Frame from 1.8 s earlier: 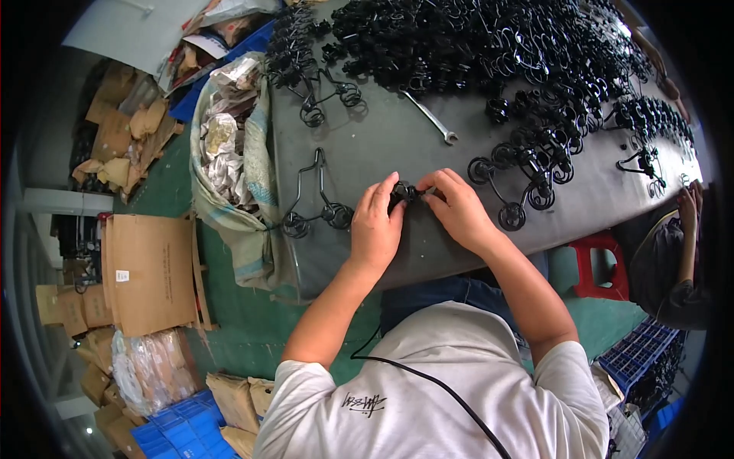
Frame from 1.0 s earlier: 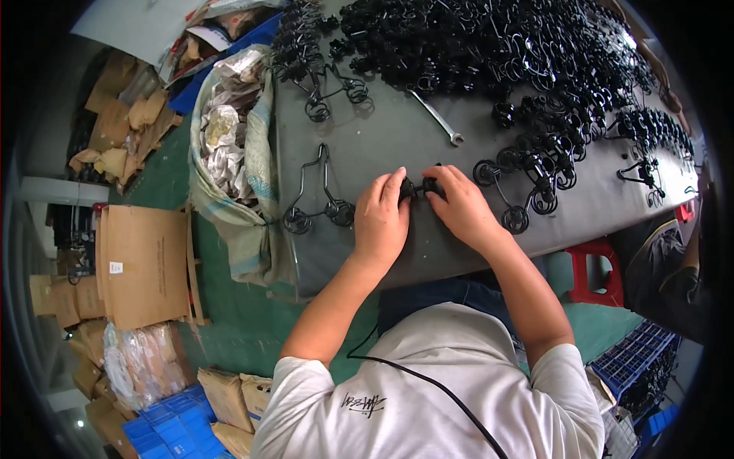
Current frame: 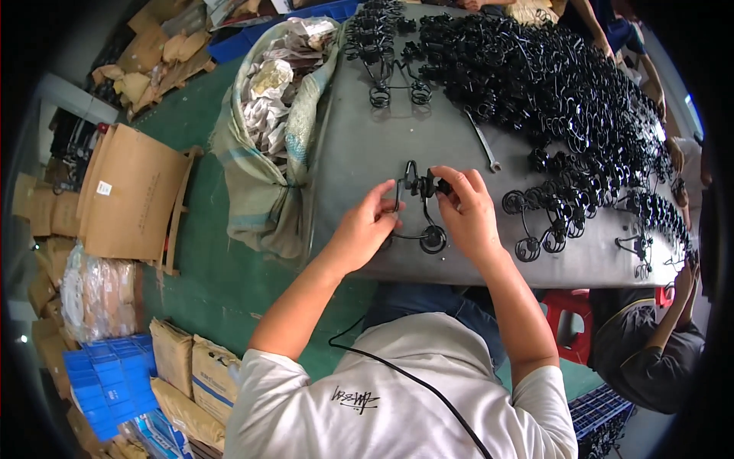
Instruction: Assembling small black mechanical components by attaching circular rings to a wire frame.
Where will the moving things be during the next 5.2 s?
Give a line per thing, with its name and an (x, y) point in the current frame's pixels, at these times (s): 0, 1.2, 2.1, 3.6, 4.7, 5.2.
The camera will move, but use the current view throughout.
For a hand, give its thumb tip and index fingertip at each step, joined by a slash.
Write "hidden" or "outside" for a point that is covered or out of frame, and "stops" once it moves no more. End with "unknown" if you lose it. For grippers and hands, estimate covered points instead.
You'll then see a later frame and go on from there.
black metal clamp with bolt: (425, 185) (407, 192) (409, 187) (408, 188) (402, 190) (391, 186)
left hand: (393, 214)/(393, 186) (398, 207)/(399, 184) (400, 207)/(410, 179) (400, 208)/(408, 176) (405, 205)/(396, 166) (394, 190)/(376, 192)
right hand: (443, 198)/(436, 171) (421, 199)/(414, 174) (463, 204)/(475, 185) (425, 193)/(430, 187) (417, 183)/(422, 174) (410, 183)/(422, 166)

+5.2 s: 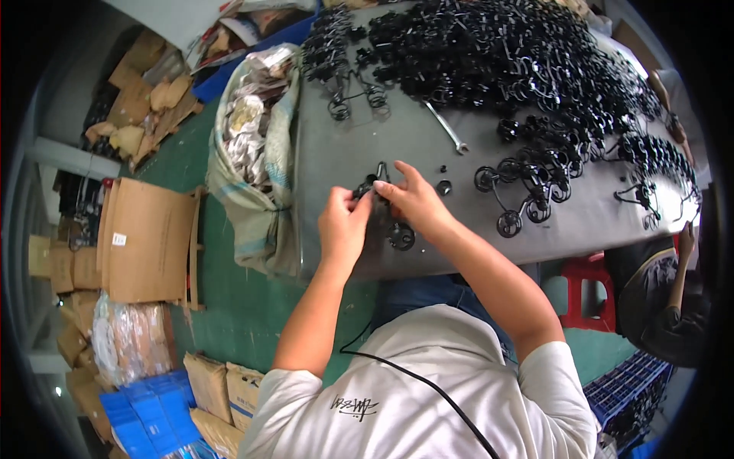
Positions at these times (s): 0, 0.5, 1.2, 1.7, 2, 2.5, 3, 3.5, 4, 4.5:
black wire frame with coil springs: (384, 216) (383, 213) (389, 214) (393, 215) (393, 215) (392, 213) (400, 215) (399, 216) (394, 209) (391, 206)
black metal clamp with bolt: (367, 190) (364, 189) (371, 189) (376, 189) (379, 191) (377, 190) (383, 191) (388, 197) stops
round black cap washer: (444, 187) (437, 198) (426, 214) (382, 191) (384, 195) (383, 192) (391, 195) (397, 201) stops
small black nut: (444, 169) (444, 169) (444, 169) (444, 169) (444, 169) (433, 179) (398, 196) (402, 200) hidden hidden
left hand: (370, 193)/(355, 198) (353, 198)/(354, 205) unknown
right hand: (382, 184)/(396, 164) (440, 201)/(438, 189) (427, 221)/(427, 201) (391, 204)/(387, 182) (406, 200)/(405, 174) (441, 186)/(437, 174) (408, 201)/(406, 189) (408, 199)/(416, 198) stops

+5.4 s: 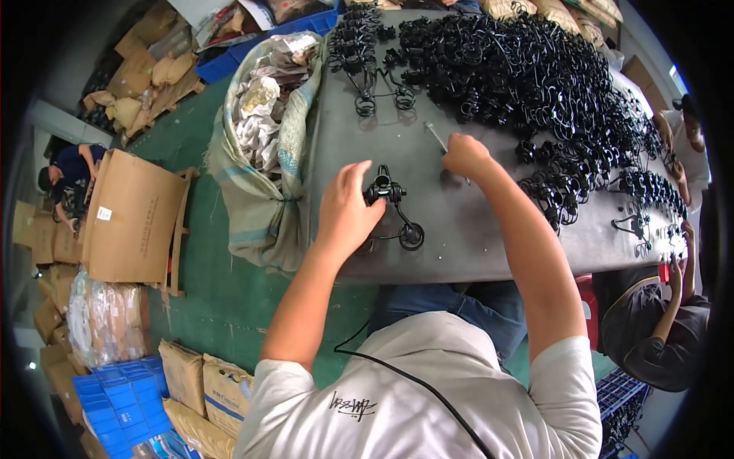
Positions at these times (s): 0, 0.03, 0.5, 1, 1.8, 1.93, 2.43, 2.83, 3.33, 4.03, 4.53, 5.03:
black wire frame with coil springs: (388, 215) (385, 216) (390, 218) (390, 218) (388, 217) (389, 216) (386, 213) (386, 217) (385, 215) (468, 245) (510, 224) (504, 218)
black metal clamp with bolt: (385, 189) (382, 190) (391, 192) (391, 191) (388, 192) (391, 189) (388, 188) (390, 191) (384, 190) (491, 222) (528, 208) (532, 208)
silver wrench: (447, 151) (438, 153) (460, 223) (441, 220) (414, 147) (412, 149) (442, 134) (422, 229) (379, 142) (392, 134) stops
left hand: (379, 200)/(363, 180) (377, 200)/(367, 174) (381, 199)/(380, 180) (382, 201)/(383, 181) (380, 201)/(380, 181) (379, 199)/(378, 178) (379, 198)/(378, 177) (379, 198)/(379, 179) (373, 198)/(378, 179) (453, 221)/(464, 199) (505, 207)/(517, 192) (441, 125)/(447, 105)
right hand: (454, 153)/(459, 143) (447, 157)/(452, 147) (435, 212)/(434, 204) (421, 210)/(419, 198) (402, 157)/(407, 173) (398, 152)/(402, 170) (420, 153)/(418, 164) (405, 217)/(407, 205) (387, 171)/(388, 168) (542, 241)/(559, 225) (559, 254)/(575, 242) (496, 283)/(496, 274)

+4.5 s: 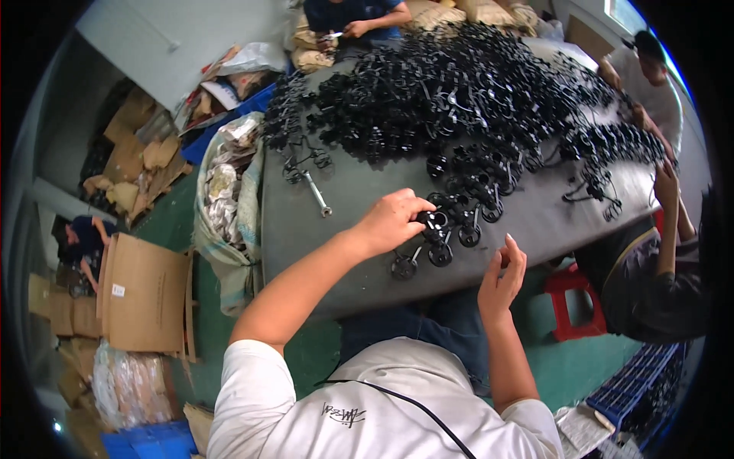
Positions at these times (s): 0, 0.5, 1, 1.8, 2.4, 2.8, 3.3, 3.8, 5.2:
black wire frame with coil springs: (304, 157) (304, 157) (294, 161) (302, 217) (276, 222) stops
black metal clamp with bolt: hidden hidden hidden (359, 211) (340, 268) (320, 271) (314, 267) (317, 263) (311, 257)
left hand: (422, 226)/(433, 208) (354, 171)/(354, 152) (298, 172)/(293, 171) (296, 231)/(293, 222) (341, 279)/(335, 251) (322, 278)/(319, 255) (322, 274)/(316, 246) (322, 268)/(319, 243) (315, 263)/(314, 240)
right hand: (498, 254)/(508, 235) (416, 299)/(402, 291) (378, 161)/(369, 153) (362, 200)/(352, 199) (362, 243)/(356, 233) (332, 267)/(341, 266) (324, 270)/(329, 262) (335, 262)/(338, 256) (327, 259)/(332, 251)

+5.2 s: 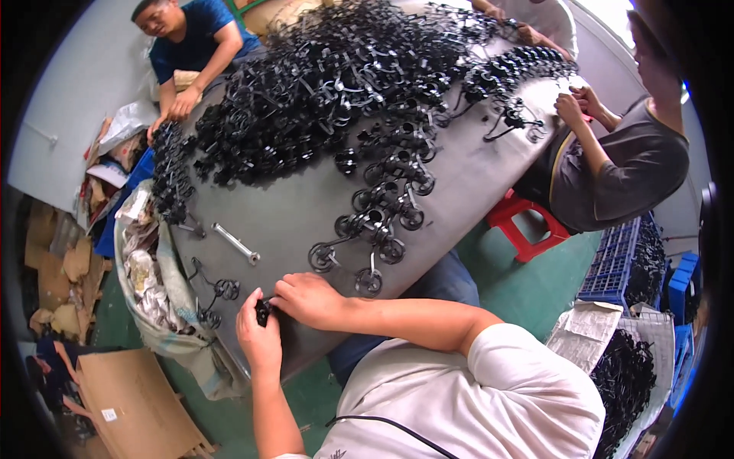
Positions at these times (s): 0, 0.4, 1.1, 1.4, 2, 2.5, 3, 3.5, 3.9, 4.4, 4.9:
black wire frame with coil springs: (211, 293) (211, 293) (211, 293) (211, 293) (224, 291) (279, 309) (277, 317) stops
black metal clamp with bolt: (264, 310) (275, 302) (284, 294) (275, 302) (284, 303) (257, 301) stops
left hand: (271, 314)/(257, 292) (278, 307)/(266, 284) (285, 305)/(269, 290) (249, 313)/(225, 298) (211, 298)/(206, 289) (260, 318)/(252, 305) (267, 310)/(252, 300) (252, 305)/(253, 304) (260, 313)/(251, 300) (262, 316)/(250, 302) (264, 317)/(252, 298)
right hand: (279, 305)/(281, 294) (305, 291)/(294, 283) (306, 295)/(284, 272) (296, 301)/(275, 272) (298, 301)/(276, 289) (279, 292)/(251, 285) (273, 295)/(248, 293) (273, 297)/(250, 291) (272, 298)/(249, 291) (270, 293)/(252, 284) (270, 294)/(254, 284)

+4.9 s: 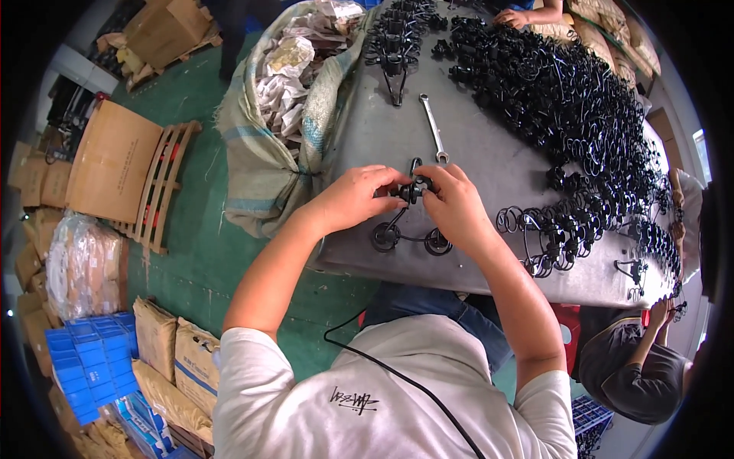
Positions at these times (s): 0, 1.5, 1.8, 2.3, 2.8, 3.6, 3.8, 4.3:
black wire frame with coil springs: (412, 215) (410, 216) (408, 217) (412, 215) (411, 215) (411, 213) (412, 214) (391, 208)
black metal clamp with bolt: (411, 190) (409, 187) (405, 187) (409, 187) (410, 188) (409, 185) (410, 184) (383, 179)
black ring bracket: hidden (457, 207) (454, 200) (450, 188) (426, 191) hidden hidden hidden
left hand: (400, 207)/(406, 181) (404, 208)/(412, 178) (401, 211)/(408, 179) (401, 209)/(413, 177) (401, 211)/(415, 177) (401, 205)/(387, 172) (407, 197)/(391, 184) (372, 185)/(364, 186)
right hand: (430, 196)/(420, 173) (546, 180)/(546, 167) (458, 215)/(452, 199) (449, 197)/(452, 181) (432, 194)/(434, 191) (424, 185)/(434, 180) (424, 183)/(432, 176) (457, 240)/(463, 218)

